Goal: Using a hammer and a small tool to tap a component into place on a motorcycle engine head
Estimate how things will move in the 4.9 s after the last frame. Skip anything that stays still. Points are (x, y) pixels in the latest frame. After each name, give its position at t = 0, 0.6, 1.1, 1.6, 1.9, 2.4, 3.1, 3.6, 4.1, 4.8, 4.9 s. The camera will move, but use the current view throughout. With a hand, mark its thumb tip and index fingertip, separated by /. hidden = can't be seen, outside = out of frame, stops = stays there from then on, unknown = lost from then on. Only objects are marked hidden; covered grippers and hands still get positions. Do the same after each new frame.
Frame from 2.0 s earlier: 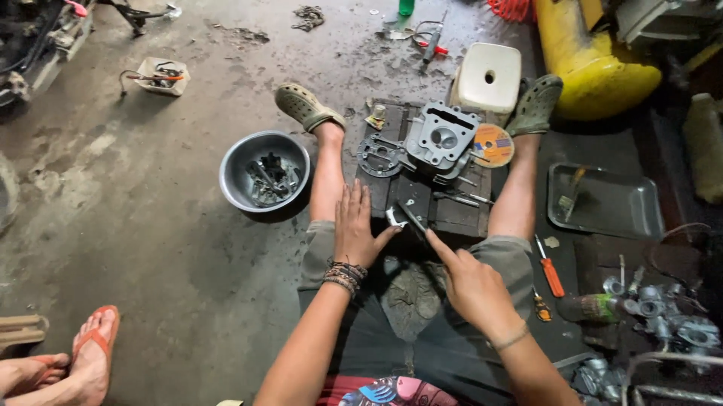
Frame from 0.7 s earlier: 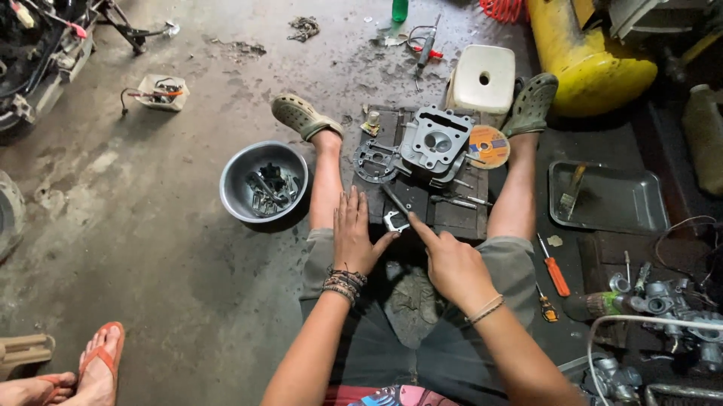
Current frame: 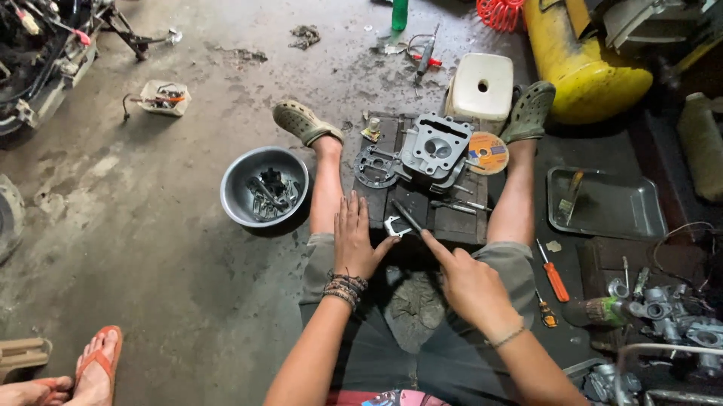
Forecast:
dark metal hand file: (410, 219) (407, 217) (398, 211) (398, 213) (425, 235) (413, 227) (427, 238) (421, 229) (413, 216) (432, 237) (438, 252)
right hand: (450, 266)/(425, 231) (450, 272)/(424, 230) (433, 257)/(413, 223) (434, 256)/(412, 223) (461, 289)/(441, 245) (450, 280)/(428, 239) (470, 295)/(442, 251) (455, 283)/(436, 240) (450, 264)/(426, 225) (462, 295)/(446, 249) (466, 307)/(454, 261)

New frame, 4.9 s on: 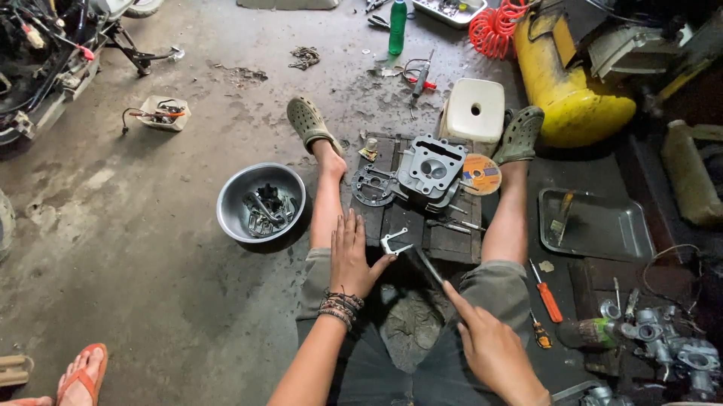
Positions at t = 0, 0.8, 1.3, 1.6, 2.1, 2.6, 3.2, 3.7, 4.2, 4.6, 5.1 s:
dark metal hand file: (432, 271) (414, 253) (406, 244) (402, 243) (422, 256) (422, 256) (414, 247) (408, 226) (442, 266) (389, 224) (401, 231)
right hand: (459, 326)/(447, 279) (457, 307)/(429, 265) (442, 300)/(422, 257) (432, 291)/(417, 252) (458, 309)/(439, 266) (459, 308)/(439, 266) (452, 301)/(429, 259) (440, 276)/(421, 238) (470, 321)/(457, 276) (419, 269)/(401, 233) (432, 276)/(415, 239)

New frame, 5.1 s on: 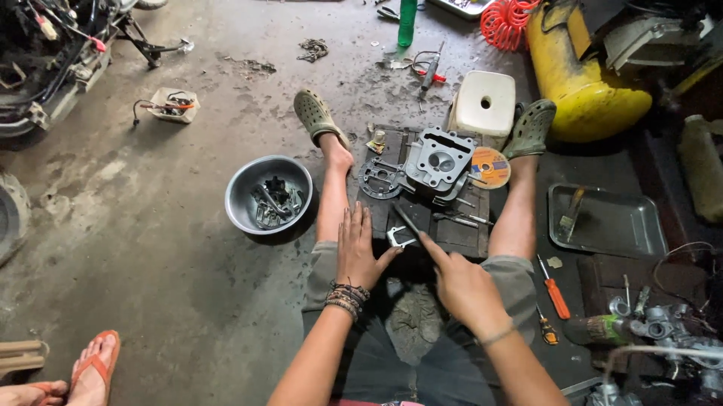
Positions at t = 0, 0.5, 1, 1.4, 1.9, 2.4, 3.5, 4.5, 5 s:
dark metal hand file: (409, 223) (411, 237) (428, 245) (409, 227) (407, 220) (403, 219) (424, 230) (432, 251) (415, 237)
right hand: (439, 268)/(422, 232) (450, 288)/(425, 248) (475, 301)/(444, 258) (445, 274)/(424, 237) (438, 265)/(421, 230) (432, 265)/(417, 229) (454, 280)/(439, 242) (459, 305)/(447, 261) (440, 290)/(430, 248)

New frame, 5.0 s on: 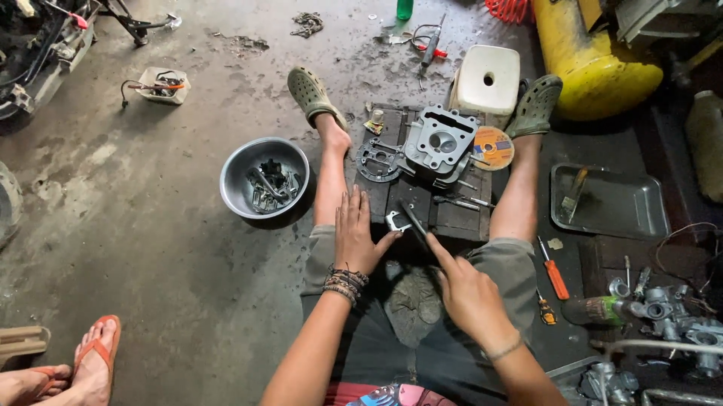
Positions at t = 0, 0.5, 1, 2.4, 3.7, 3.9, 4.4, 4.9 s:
dark metal hand file: (416, 222) (407, 209) (400, 208) (410, 214) (408, 211) (451, 243) (409, 217) (398, 207)
right hand: (441, 276)/(430, 234) (433, 262)/(421, 222) (430, 259)/(412, 221) (439, 266)/(425, 227) (440, 258)/(422, 221) (482, 300)/(466, 254) (442, 267)/(425, 229) (437, 256)/(414, 219)

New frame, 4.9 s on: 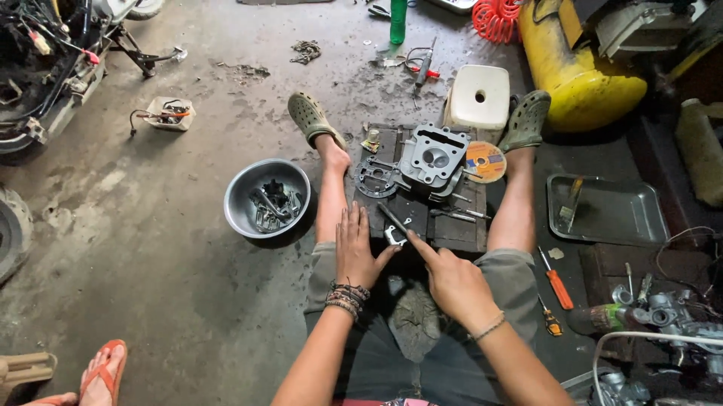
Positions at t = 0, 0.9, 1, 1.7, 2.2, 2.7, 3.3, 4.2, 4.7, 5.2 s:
dark metal hand file: (394, 221) (413, 249) (403, 243) (406, 236) (422, 242) (418, 242) (418, 246) (395, 218) (403, 228) (417, 240)
right hand: (434, 267)/(410, 232) (447, 307)/(429, 263) (447, 298)/(418, 256) (441, 284)/(421, 246) (452, 294)/(437, 252) (451, 295)/(434, 251) (448, 302)/(433, 259) (428, 264)/(409, 229) (432, 276)/(418, 238) (448, 292)/(432, 252)

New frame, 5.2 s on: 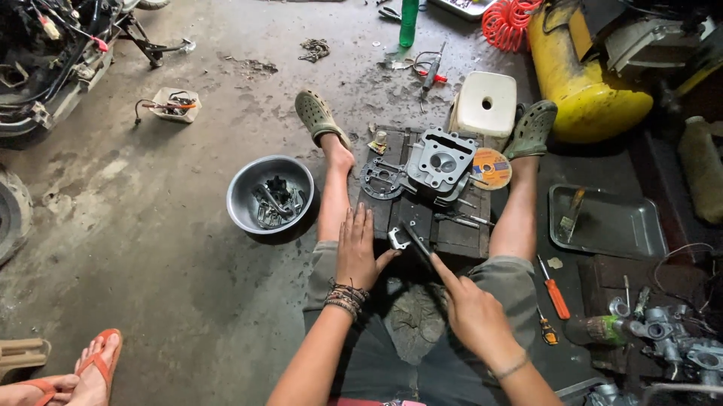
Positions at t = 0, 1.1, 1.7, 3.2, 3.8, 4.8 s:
dark metal hand file: (419, 242) (422, 246) (399, 224) (420, 223) (415, 211) (440, 260)
right hand: (448, 295)/(434, 255) (463, 301)/(439, 259) (434, 272)/(415, 236) (449, 274)/(433, 236) (439, 260)/(428, 224) (471, 319)/(456, 274)

